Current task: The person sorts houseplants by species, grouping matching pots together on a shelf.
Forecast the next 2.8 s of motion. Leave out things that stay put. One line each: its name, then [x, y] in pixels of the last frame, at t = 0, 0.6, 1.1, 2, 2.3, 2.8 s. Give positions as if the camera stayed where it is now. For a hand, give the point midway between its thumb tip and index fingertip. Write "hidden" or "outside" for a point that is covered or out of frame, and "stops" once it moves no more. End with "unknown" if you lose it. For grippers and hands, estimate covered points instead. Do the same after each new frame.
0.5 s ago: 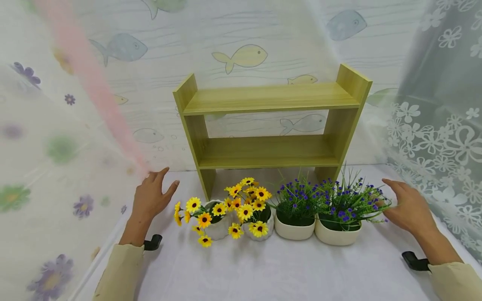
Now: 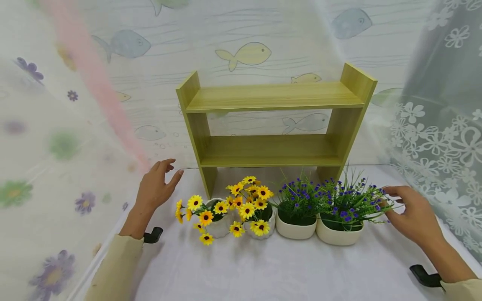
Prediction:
purple flowers in oval cream pot: [343, 217] [343, 217] [343, 217] [364, 188] [357, 180] [338, 151]
left hand: [176, 166] [176, 138] [178, 119] [186, 108] [188, 112] [188, 113]
right hand: [381, 199] [360, 220] [353, 230] [376, 205] [369, 193] [353, 162]

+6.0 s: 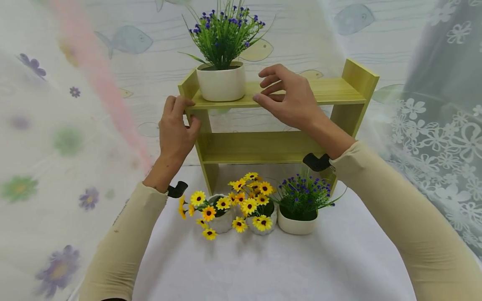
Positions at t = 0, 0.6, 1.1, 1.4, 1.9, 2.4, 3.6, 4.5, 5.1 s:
purple flowers in oval cream pot: [300, 207] [300, 207] [300, 207] [300, 207] [300, 207] [300, 207] [307, 199] [327, 150] [329, 83]
right hand: [255, 86] [283, 126] [292, 194] [297, 218] [306, 224] [310, 223] [318, 217] [344, 174] [353, 105]

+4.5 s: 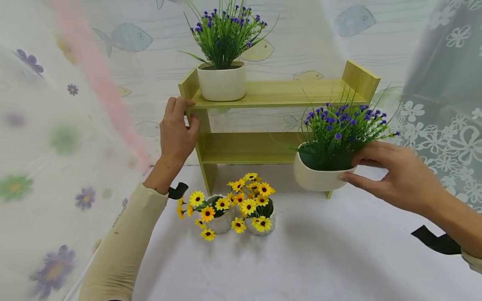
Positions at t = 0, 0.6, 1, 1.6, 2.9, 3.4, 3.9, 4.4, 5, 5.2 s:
purple flowers in oval cream pot: [328, 151] [331, 84] [331, 54] [326, 55] stops
right hand: [344, 175] [354, 107] [352, 75] [345, 71] [356, 92] [327, 152] [293, 197] [273, 214] [269, 217] [267, 218]

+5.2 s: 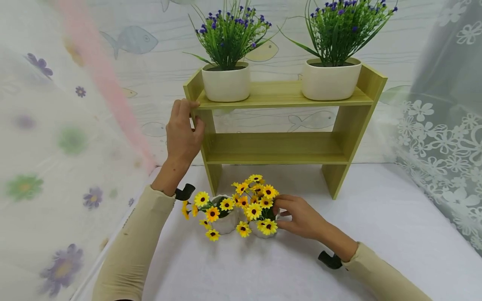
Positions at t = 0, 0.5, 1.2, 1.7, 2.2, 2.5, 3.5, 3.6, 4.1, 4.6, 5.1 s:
dense yellow flowers in white pot: [261, 209] [264, 206] [281, 185] [297, 158] [301, 141] [303, 137] [306, 134] stops
right hand: [272, 220] [277, 217] [295, 196] [310, 170] [311, 153] [311, 147] [315, 139] [316, 140] [315, 159] [281, 191] [255, 212]

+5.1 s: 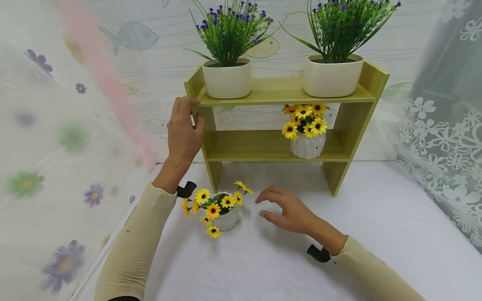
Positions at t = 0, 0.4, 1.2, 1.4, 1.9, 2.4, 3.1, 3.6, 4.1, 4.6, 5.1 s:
spreading yellow flowers in white pot: [221, 210] [221, 210] [220, 210] [220, 209] [224, 206] [230, 195] [233, 155] [232, 143] [232, 136] [234, 131] [234, 131]
right hand: [256, 209] [240, 215] [226, 215] [225, 215] [227, 211] [234, 202] [243, 165] [241, 152] [238, 145] [239, 137] [247, 139]

